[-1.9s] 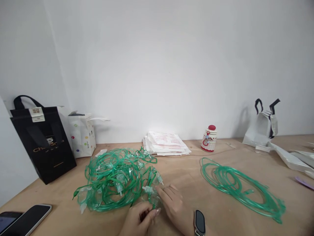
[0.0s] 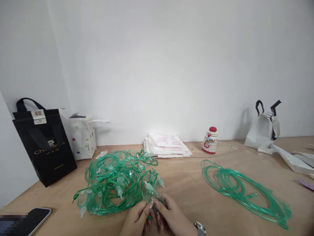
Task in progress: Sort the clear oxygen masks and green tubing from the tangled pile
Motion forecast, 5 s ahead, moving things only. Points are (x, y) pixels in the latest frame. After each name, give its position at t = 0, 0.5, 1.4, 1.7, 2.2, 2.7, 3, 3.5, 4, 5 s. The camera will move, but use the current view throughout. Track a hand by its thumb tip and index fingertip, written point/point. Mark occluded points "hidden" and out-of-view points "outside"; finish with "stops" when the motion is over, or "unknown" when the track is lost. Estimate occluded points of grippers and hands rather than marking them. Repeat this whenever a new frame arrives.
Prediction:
clear oxygen mask: (153, 197) (153, 196) (157, 198) (157, 198) (156, 199) (167, 185) (157, 205) (148, 203) (149, 209) (155, 210)
green elastic strap: (150, 213) (152, 215) (151, 219) (153, 213) (150, 219) (149, 207) (145, 226) stops
left hand: (152, 202)/(152, 217) (152, 201)/(150, 215) (153, 203)/(153, 221) (153, 202)/(152, 219) (153, 204)/(150, 219) (147, 196)/(149, 205) (142, 195)/(145, 191) (148, 199)/(146, 204) (147, 200)/(144, 209) (153, 210)/(151, 211)
right hand: (153, 199)/(154, 206) (153, 200)/(154, 213) (160, 204)/(160, 204) unknown

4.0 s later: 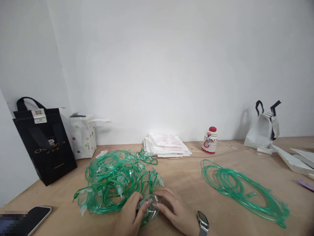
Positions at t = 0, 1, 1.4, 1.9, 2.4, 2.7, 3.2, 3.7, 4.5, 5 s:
clear oxygen mask: (149, 208) (155, 209) (154, 213) (155, 206) (159, 219) (157, 217) (161, 223) (156, 207) (188, 165) (195, 164)
clear oxygen mask: (157, 180) (157, 180) (157, 180) (157, 180) (157, 180) (157, 180) (157, 180) (157, 180) (157, 180) (160, 188)
metal nose clip: hidden (162, 197) (161, 203) (160, 195) (165, 205) (162, 196) (180, 177) (183, 172) stops
green elastic strap: (151, 182) (151, 182) (151, 182) (151, 182) (151, 182) (151, 182) (151, 182) (151, 182) (151, 182) (151, 198)
left hand: (147, 199)/(144, 207) (152, 209)/(150, 209) (149, 200)/(143, 213) (149, 204)/(146, 211) (154, 217)/(151, 218) (152, 204)/(144, 221) (158, 224)/(149, 227) (151, 210)/(150, 203) (144, 203)/(147, 185) (150, 212)/(154, 198)
right hand: (156, 205)/(153, 196) (165, 187)/(165, 199) (163, 194)/(164, 202) (165, 188)/(166, 197) (164, 189)/(167, 200) (165, 193)/(166, 202) (179, 170)/(179, 180) (160, 189)/(165, 203) (182, 167)/(182, 171) (160, 193)/(158, 191)

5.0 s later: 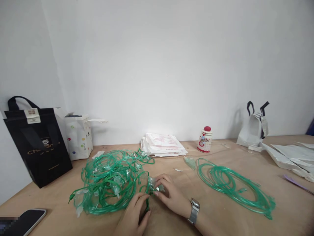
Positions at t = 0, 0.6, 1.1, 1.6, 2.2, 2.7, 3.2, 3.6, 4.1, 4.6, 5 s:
clear oxygen mask: (156, 186) (155, 200) (148, 203) (147, 208) (147, 207) (146, 215) (148, 205) (148, 206) (146, 209) (146, 212) (145, 214)
green elastic strap: (148, 195) (147, 208) (149, 200) (140, 218) (139, 209) (147, 195) (138, 209) (138, 212) (132, 210) (135, 209) (132, 216)
left hand: (147, 210)/(151, 197) (150, 215)/(150, 201) (149, 207)/(149, 200) (147, 198)/(144, 211) (139, 191)/(138, 203) (148, 210)/(151, 217) (128, 180)/(130, 177) (142, 194)/(144, 202) (137, 189)/(136, 197) (139, 193)/(135, 203) (140, 197)/(136, 207)
right hand: (156, 191)/(155, 189) (151, 204)/(150, 186) (151, 208)/(153, 207) (149, 212)/(151, 213) (149, 208)/(155, 214) (147, 217)/(150, 220) (150, 209)/(153, 211) (154, 212)/(149, 218) (152, 213)/(152, 220) (154, 211)/(157, 218) (150, 219)/(153, 225)

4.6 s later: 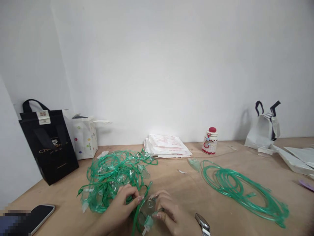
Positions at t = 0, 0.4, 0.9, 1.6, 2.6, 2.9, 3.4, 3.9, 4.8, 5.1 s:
clear oxygen mask: (149, 212) (147, 215) (147, 212) (148, 212) (157, 193) (156, 202) (148, 201) (150, 200) (152, 201) (151, 205)
green elastic strap: (138, 210) (135, 216) (134, 207) (136, 208) (127, 205) (144, 201) hidden hidden hidden hidden
left hand: (142, 194)/(138, 204) (143, 197)/(139, 207) (137, 190)/(132, 201) (138, 191)/(133, 203) (128, 182)/(133, 186) (139, 199)/(145, 184) (148, 206)/(150, 203) (149, 212)/(154, 205) (149, 211)/(154, 205) (150, 211)/(155, 198)
right hand: (156, 212)/(160, 219) (153, 220)/(156, 226) (154, 212)/(159, 219) (156, 214)/(159, 222) (160, 191)/(161, 199) (157, 193)/(164, 202) (155, 194)/(154, 196) (156, 200)/(154, 201) (159, 205)/(149, 193) (159, 206)/(149, 198)

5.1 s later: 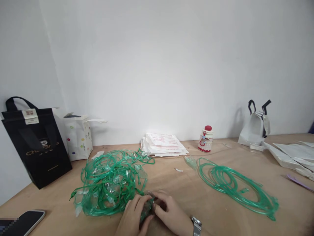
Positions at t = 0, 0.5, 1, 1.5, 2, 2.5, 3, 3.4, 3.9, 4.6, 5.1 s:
clear oxygen mask: (148, 205) (150, 205) (144, 203) (148, 214) (148, 215) (147, 201) (149, 206) (148, 205) (151, 208) (183, 162) (180, 160)
metal nose clip: hidden hidden hidden hidden hidden (149, 191) (153, 194) (165, 184) (176, 167) stops
left hand: (147, 211)/(151, 198) (144, 211)/(155, 203) (143, 203)/(147, 196) (153, 212)/(149, 207) (152, 209)/(148, 207) (146, 196)/(144, 195) (150, 206)/(146, 200) (149, 205)/(145, 200) (151, 209)/(147, 201) (139, 199)/(143, 182) (130, 188)/(133, 176)
right hand: (156, 206)/(145, 198) (156, 210)/(149, 210) (149, 207)/(149, 209) (153, 199)/(156, 208) (151, 202)/(151, 209) (166, 179)/(166, 186) (155, 196)/(153, 194) (166, 176)/(167, 188) (163, 181)/(160, 178) (179, 166)/(174, 158) (137, 167)/(138, 162)

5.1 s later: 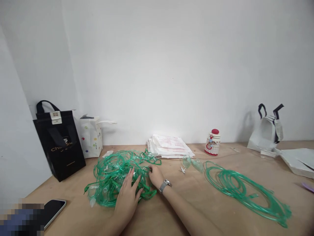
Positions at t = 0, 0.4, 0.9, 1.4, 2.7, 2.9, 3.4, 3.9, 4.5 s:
clear oxygen mask: (146, 173) (165, 172) (162, 199) (163, 202) (163, 195) (161, 201) (166, 190) (164, 192) (162, 195)
green elastic strap: hidden (153, 198) (166, 216) (165, 216) (158, 196) (154, 204) (157, 197) (155, 201) (156, 210)
left hand: (139, 187)/(142, 176) (139, 184)/(139, 174) (155, 200)/(158, 193) (157, 207)/(157, 204) (158, 206)/(157, 209) (160, 206)/(157, 205) (155, 205)/(157, 216) (157, 205)/(153, 194) (156, 202)/(156, 213)
right hand: (145, 167)/(145, 163) (169, 171)/(165, 169) (170, 194)/(161, 191) (166, 197)/(158, 196) (172, 193)/(170, 199) (167, 203)/(167, 209) (174, 190)/(173, 199) (172, 190)/(172, 200) (170, 194)/(169, 202)

